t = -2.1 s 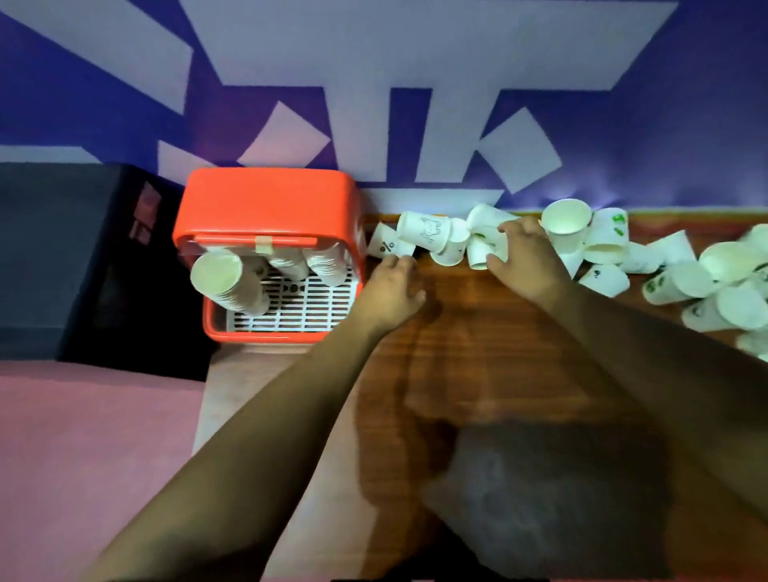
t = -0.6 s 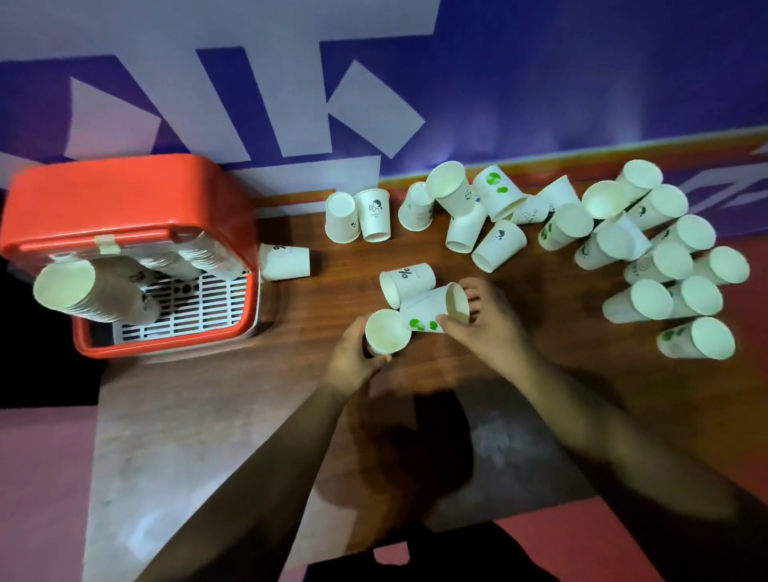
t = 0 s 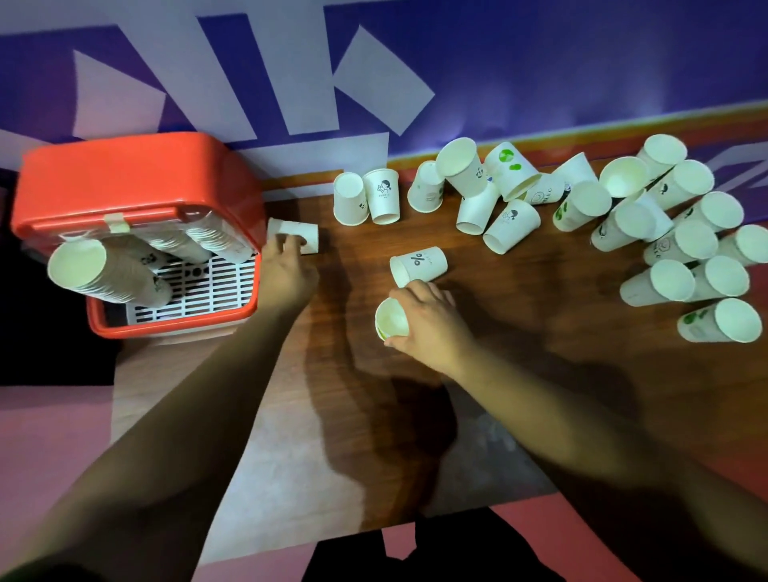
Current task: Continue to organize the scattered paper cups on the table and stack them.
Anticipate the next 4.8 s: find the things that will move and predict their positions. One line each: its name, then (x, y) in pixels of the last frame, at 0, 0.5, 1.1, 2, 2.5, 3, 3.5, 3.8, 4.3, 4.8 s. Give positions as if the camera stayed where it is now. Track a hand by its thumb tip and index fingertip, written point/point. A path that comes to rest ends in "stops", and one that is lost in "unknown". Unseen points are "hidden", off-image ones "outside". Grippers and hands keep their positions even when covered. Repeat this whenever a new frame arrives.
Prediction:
white paper cup with percent sign: (419, 266) (409, 257) (404, 260) hidden hidden hidden hidden hidden hidden hidden
white paper cup with small dark print: (294, 236) (304, 240) (326, 275) (383, 334) (393, 336) (396, 345) (396, 345) (396, 345) (396, 345) hidden
white paper cup with panda print: (350, 198) (350, 198) (350, 198) (350, 198) (350, 198) (350, 198) (356, 200) (351, 221) (317, 243) (315, 278)
white paper cup with black figure: (383, 196) (383, 196) (383, 196) (383, 196) (383, 196) (383, 196) (386, 195) (381, 206) (395, 256) (389, 334)
left hand: (305, 271)/(296, 249) (302, 258)/(302, 226) (329, 297)/(312, 263) (402, 353)/(374, 292) (419, 362)/(396, 305) (358, 238)/(336, 227) (367, 208)/(346, 174) (363, 225)/(346, 198) (320, 257)/(291, 258) (303, 297)/(305, 280)
right hand: (384, 342)/(392, 294) (418, 271)/(416, 232) (399, 267)/(412, 230) (400, 358)/(404, 317) (415, 350)/(411, 323) (421, 234)/(428, 222) (387, 189)/(397, 198) (378, 201)/(391, 208) (390, 269)/(408, 220) (387, 367)/(404, 305)

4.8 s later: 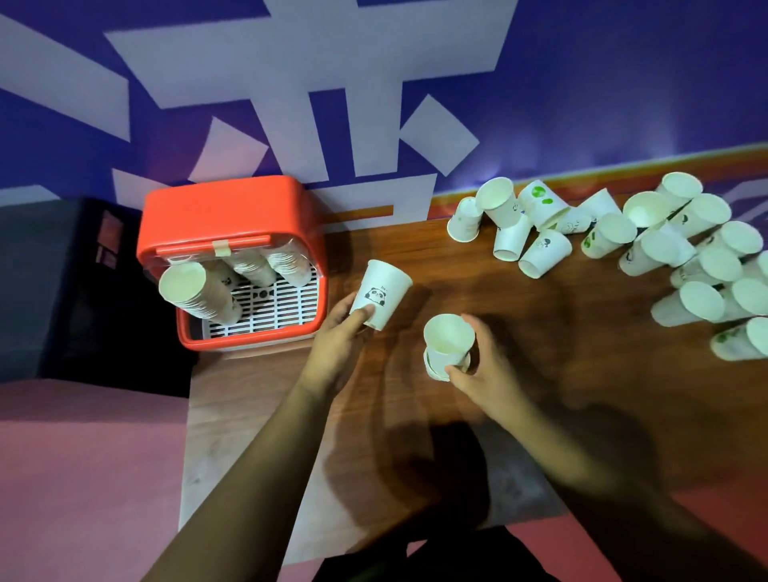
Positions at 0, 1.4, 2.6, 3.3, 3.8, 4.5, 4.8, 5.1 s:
white paper cup with panda print: (380, 294) (437, 362) (437, 362) (437, 362) hidden hidden hidden hidden
white paper cup with black figure: (545, 253) (545, 253) (556, 258) (542, 268) (469, 341) (460, 384) hidden hidden
white paper cup with green print: (608, 235) (608, 235) (608, 235) (603, 250) (545, 308) (485, 356) (462, 380) (456, 384)
left hand: (373, 310)/(371, 296) (451, 351)/(432, 331) (570, 253)/(540, 255) (558, 272)/(523, 251) (488, 367)/(464, 311) (467, 419)/(441, 341) (447, 401)/(445, 360) (448, 406)/(443, 364)
right hand: (446, 374)/(460, 319) (482, 376)/(485, 347) (585, 260)/(575, 256) (618, 264)/(619, 261) (558, 309)/(564, 301) (481, 370)/(492, 311) (459, 405)/(465, 345) (450, 413)/(461, 351)

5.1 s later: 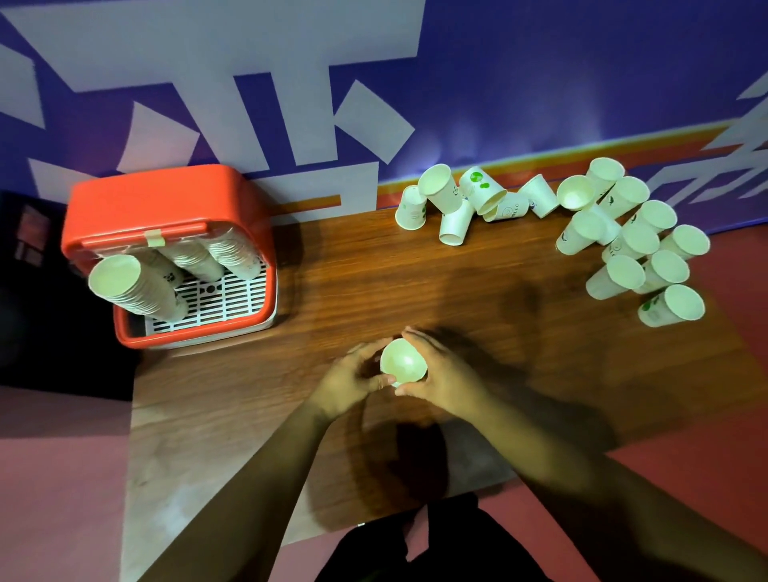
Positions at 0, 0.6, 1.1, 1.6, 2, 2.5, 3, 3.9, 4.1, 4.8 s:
white paper cup with dark print: (616, 277) (616, 277) (623, 277) (616, 286) (571, 290) (402, 354) (395, 368) hidden hidden hidden
white paper cup with green print: (672, 306) (672, 306) (679, 307) (667, 311) (630, 299) (489, 318) (434, 337) (395, 371) stops
left hand: (395, 382)/(390, 344) (515, 304)/(501, 279) (663, 295)/(626, 259) (654, 298)/(628, 266) (623, 302)/(568, 271) (436, 373)/(392, 330) (414, 392)/(378, 336) (382, 381)/(367, 349) (421, 339)/(412, 314) (697, 276)/(682, 250)
right hand: (396, 389)/(406, 330) (617, 335)/(628, 320) (691, 319)/(721, 288) (675, 320)/(687, 296) (640, 309)/(656, 269) (494, 332)/(507, 286) (431, 364)/(436, 312) (421, 372)/(426, 316) (512, 323)/(514, 290) (728, 269)/(731, 252)

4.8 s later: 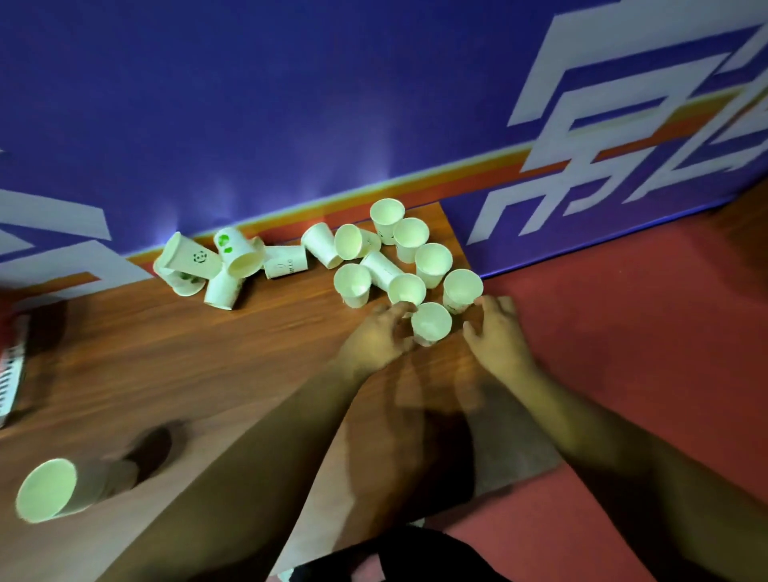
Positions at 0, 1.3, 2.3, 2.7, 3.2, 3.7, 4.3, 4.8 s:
white paper cup with faint print: (430, 324) (252, 381) (7, 511) hidden hidden hidden hidden hidden
white paper cup with smiley print: (461, 290) (337, 353) (73, 445) (87, 475) (86, 482) stops
white paper cup with panda print: (191, 256) (191, 256) (191, 256) (191, 256) (191, 256) (195, 257) (180, 268) outside
white paper cup with green logo: (239, 252) (239, 252) (239, 252) (239, 252) (239, 252) (240, 250) (236, 248) (156, 338)
left hand: (417, 343)/(414, 311) (254, 397)/(234, 403) outside (20, 523)/(15, 472) (48, 408)/(46, 388) (160, 255)/(143, 257) (150, 256)/(137, 248) outside
right hand: (465, 328)/(475, 306) (337, 362)/(349, 364) (4, 496)/(28, 413) (25, 533)/(31, 461) (134, 374)/(166, 339) (216, 259)/(250, 237) (212, 259)/(233, 240) (127, 345)/(157, 320)

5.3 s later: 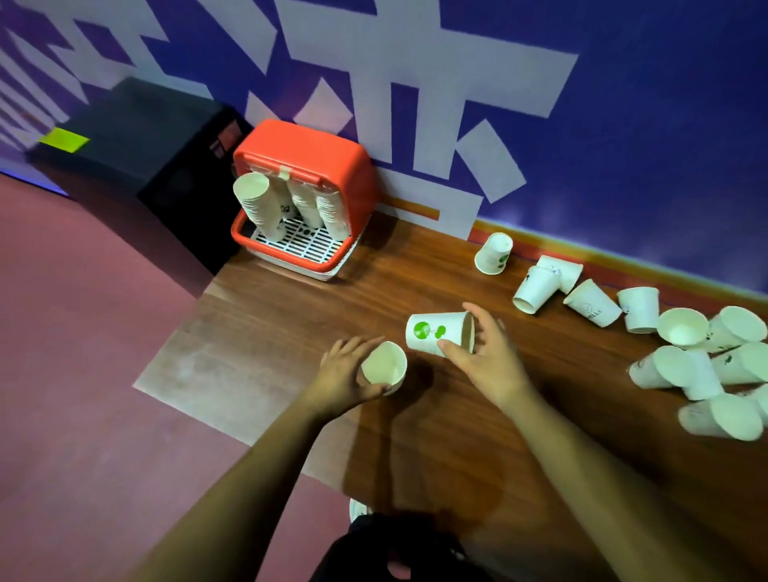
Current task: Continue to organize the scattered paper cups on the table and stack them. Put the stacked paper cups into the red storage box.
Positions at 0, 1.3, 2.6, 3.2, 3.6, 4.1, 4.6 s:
stack of nested paper cups: hidden (343, 347) (291, 213) (310, 223) (310, 224) (296, 225) (296, 225)
left hand: (390, 388)/(383, 340) (329, 359)/(326, 330) (255, 226)/(248, 199) (263, 221)/(256, 192) (260, 224)/(253, 199) (276, 268)/(275, 261) (476, 308)/(465, 293)
right hand: (437, 342)/(461, 303) (350, 348)/(349, 329) (261, 229)/(292, 197) (284, 235)/(314, 211) (283, 237)/(314, 222) (365, 287)/(388, 275) (563, 348)/(587, 336)

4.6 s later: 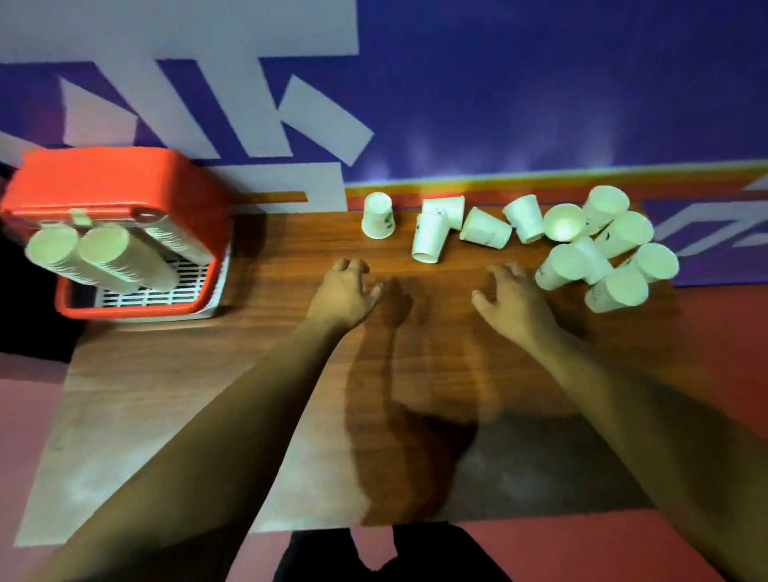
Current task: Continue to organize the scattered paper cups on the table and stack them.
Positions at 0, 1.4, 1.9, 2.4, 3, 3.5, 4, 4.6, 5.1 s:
white paper cup with black figure: (430, 236) (429, 324) (431, 322) hidden hidden hidden hidden hidden hidden
white paper cup with smiley print: (486, 228) (477, 294) (440, 299) (435, 315) (435, 315) (435, 315) (435, 315) hidden hidden
white paper cup with dark print: (560, 266) (560, 266) (560, 266) (560, 266) (560, 266) (579, 274) (557, 278) (441, 316) (444, 332)
white paper cup with smiley print: (617, 289) (617, 289) (617, 289) (617, 289) (617, 289) (621, 295) (605, 303) (504, 282) (449, 313)
left hand: (379, 287)/(364, 274) (417, 345)/(409, 305) (440, 305)/(434, 266) (425, 338)/(429, 294) (559, 285)/(548, 247) (592, 292)/(572, 260) (577, 294)/(551, 254) (455, 332)/(435, 292) (437, 319)/(424, 283)
right hand: (474, 293)/(491, 271) (468, 307)/(488, 276) (431, 320)/(452, 281) (436, 343)/(457, 302) (639, 324)/(667, 313) (630, 316)/(632, 307) (619, 309)/(623, 310) (515, 288)/(530, 255) (456, 328)/(472, 269)

